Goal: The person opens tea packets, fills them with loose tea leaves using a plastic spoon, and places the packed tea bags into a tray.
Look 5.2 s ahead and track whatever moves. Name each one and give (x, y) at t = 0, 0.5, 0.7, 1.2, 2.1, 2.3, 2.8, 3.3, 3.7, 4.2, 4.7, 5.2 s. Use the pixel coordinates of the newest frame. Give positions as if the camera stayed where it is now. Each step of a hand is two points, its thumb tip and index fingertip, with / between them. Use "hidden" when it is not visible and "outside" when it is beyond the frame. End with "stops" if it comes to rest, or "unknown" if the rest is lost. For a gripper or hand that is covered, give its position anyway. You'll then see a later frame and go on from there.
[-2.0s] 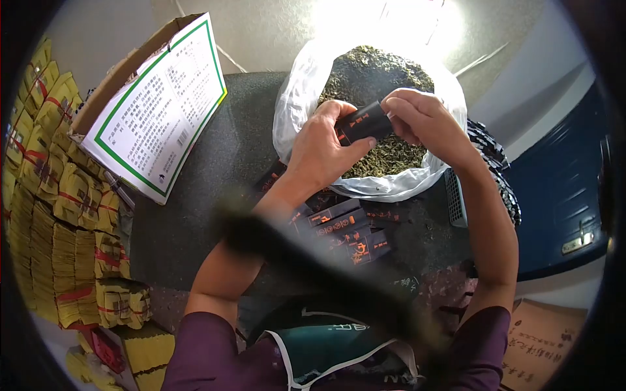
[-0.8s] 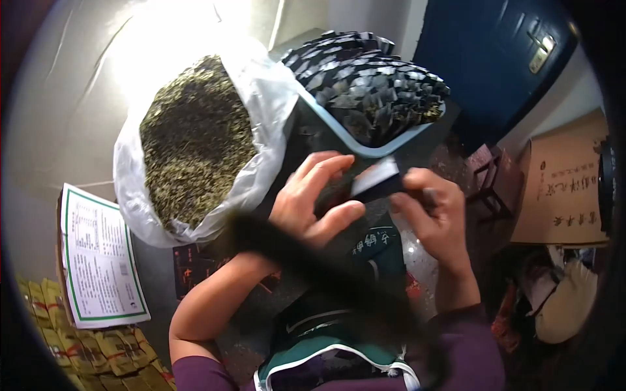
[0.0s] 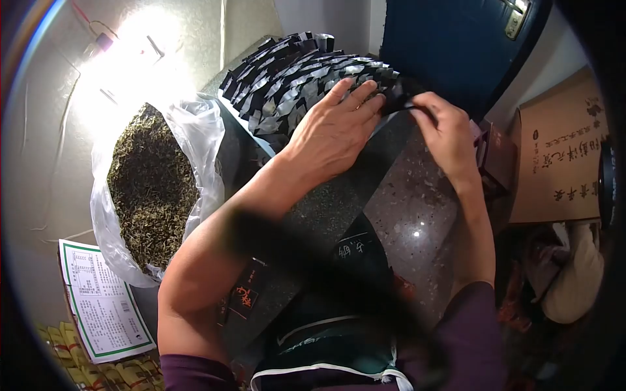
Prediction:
black tea packet with orange print: (399, 96) (388, 98) (384, 102) hidden hidden hidden hidden hidden hidden hidden hidden hidden
black tea packet with orange print: (254, 277) (254, 277) (254, 277) (254, 277) (254, 277) (254, 277) (254, 277) (271, 279) (276, 283) (230, 287) (197, 301) (196, 287)
clear plastic spoon: hidden hidden hidden hidden hidden hidden hidden hidden (327, 293) (295, 265) (182, 290) (169, 287)
left hand: (360, 129)/(379, 108) (359, 128)/(375, 101) (360, 132)/(368, 117) (349, 134)/(357, 105) (255, 228)/(244, 190) (223, 275)/(210, 247) (231, 315)/(219, 303) (276, 319)/(258, 297) (270, 315)/(259, 300) (206, 310)/(203, 310) (176, 322)/(168, 327) (196, 327)/(167, 312)
right hand: (415, 109)/(415, 100) (396, 119)/(392, 108) (404, 122)/(397, 105) (400, 159)/(400, 142) (377, 214)/(382, 204) (357, 232)/(363, 221) (375, 197)/(373, 193) (365, 235)/(366, 233) (322, 247)/(302, 261) (306, 247)/(299, 254) (167, 272)/(185, 280) (165, 282)/(173, 286)

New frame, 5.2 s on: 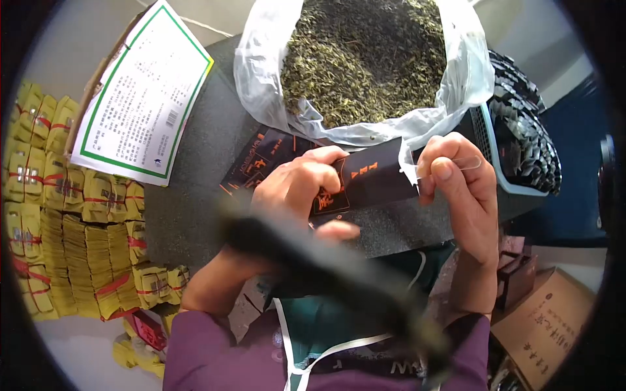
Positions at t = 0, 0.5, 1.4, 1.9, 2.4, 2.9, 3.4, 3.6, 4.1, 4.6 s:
black tea packet with orange print: (364, 178) (370, 129) (334, 53) (325, 44) (343, 43) (359, 30) (338, 13) (340, 13) (333, 14) (346, 22)
clear plastic spoon: (419, 169) (436, 127) (420, 54) (411, 36) (401, 17) outside (374, 15) (369, 22) (359, 37) outside
left hand: (354, 228)/(332, 183) (368, 157)/(374, 92) (332, 68)/(313, 39) (316, 59)/(295, 33) (339, 58)/(310, 33) (357, 41)/(331, 21) (327, 22)/(301, 7) (328, 23)/(302, 6) (327, 22)/(303, 9) (337, 36)/(309, 17)
right hand: (433, 162)/(421, 171) (454, 102)/(432, 121) (435, 38)/(425, 50) (367, 41)/(365, 51) outside/(416, 9) outside (358, 30)/(360, 38) (364, 28)/(363, 37) (363, 21)/(361, 30) outside

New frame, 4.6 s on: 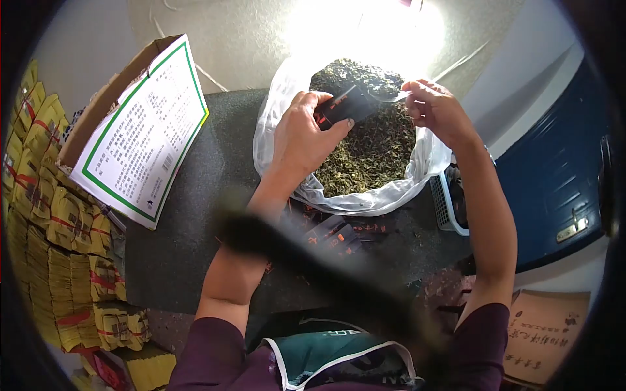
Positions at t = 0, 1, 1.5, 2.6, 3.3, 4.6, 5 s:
black tea packet with orange print: (346, 108) (362, 112) (367, 120) (488, 263) (482, 225) hidden hidden
clear plastic spoon: (396, 95) (385, 93) (446, 106) hidden hidden hidden hidden
left hand: (347, 125)/(325, 102) (371, 124)/(360, 110) (366, 117)/(375, 116) (450, 248)/(475, 238) (460, 237)/(485, 219) (436, 317)/(438, 328) (425, 308)/(416, 328)
right hand: (410, 89)/(404, 90) (396, 97)/(386, 94) (470, 108)/(462, 103) (489, 279)/(494, 275) (484, 234)/(485, 230) (415, 259)/(413, 254) (418, 255)/(414, 251)

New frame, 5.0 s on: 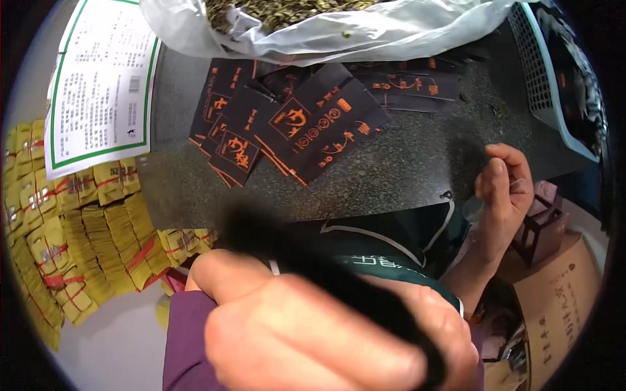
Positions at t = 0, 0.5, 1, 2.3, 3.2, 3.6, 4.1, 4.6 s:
black tea packet with orange print: (321, 122) (321, 122) (323, 121) (311, 199) (326, 181) (318, 155) (173, 62) outside
clear plastic spoon: hidden hidden hidden (497, 197) (394, 216) (421, 163) (314, 79) hidden
white plastic bag of loose tea leaves: (323, 18) (323, 18) (323, 18) (323, 18) (323, 18) (323, 18) (323, 18) outside
left hand: outside (318, 226)/(284, 184) (319, 184)/(302, 136) (285, 195)/(267, 192) (320, 222)/(299, 134) (321, 196)/(273, 108) (147, 82)/(148, 51) unknown
right hand: (494, 158)/(488, 147) (403, 141)/(408, 121) (380, 139)/(387, 125) unknown

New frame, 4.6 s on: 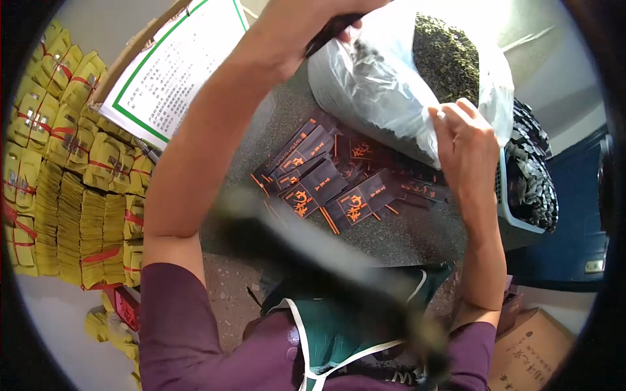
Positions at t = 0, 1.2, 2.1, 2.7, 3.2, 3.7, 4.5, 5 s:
black tea packet with orange print: (331, 31) (291, 47) (458, 86) (434, 82) (415, 71) (412, 65) (419, 62) (424, 59)
clear plastic spoon: hidden hidden (553, 101) (488, 79) (484, 78) (479, 71) (471, 59) (475, 27)
white plastic bag of loose tea leaves: (416, 78) (405, 87) (403, 82) stops
left hand: outside/(360, 0) (305, 47)/(299, 46) (461, 121)/(461, 60) (441, 107)/(432, 61) (425, 92)/(411, 57) (416, 90)/(408, 47) (424, 81)/(413, 48) (433, 77)/(419, 46)
right hand: (437, 111)/(441, 119) (412, 192)/(415, 185) unknown

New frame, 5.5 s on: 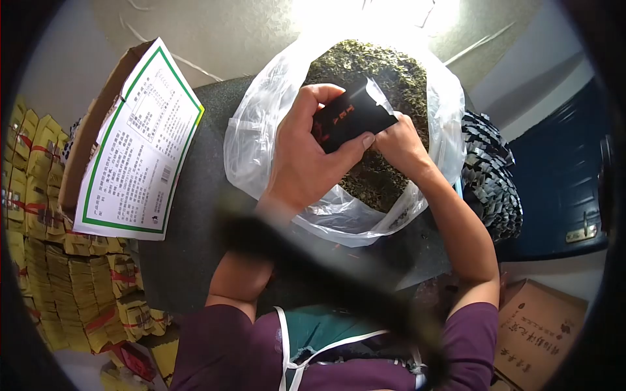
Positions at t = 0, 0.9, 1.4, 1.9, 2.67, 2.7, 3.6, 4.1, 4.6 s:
black tea packet with orange print: (352, 117) (354, 120) (357, 118) (484, 217) (548, 164) (546, 161) (516, 133) (509, 127) (506, 132)
clear plastic spoon: (419, 105) (406, 100) (455, 80) hidden hidden hidden hidden hidden hidden
left hand: (361, 137)/(341, 98) (365, 140)/(341, 102) (370, 144)/(351, 103) (491, 218)/(477, 213) (520, 135)/(509, 126) (518, 133)/(507, 124) (518, 159)/(504, 145) (514, 159)/(504, 143) (513, 155)/(501, 139)
right hand: (372, 119)/(369, 124) (430, 81)/(415, 95) (484, 93)/(473, 79) (505, 235)/(508, 220) (559, 174)/(559, 172) (556, 170)/(557, 167) (526, 132)/(522, 125) (518, 128)/(516, 122) (516, 134)/(512, 128)

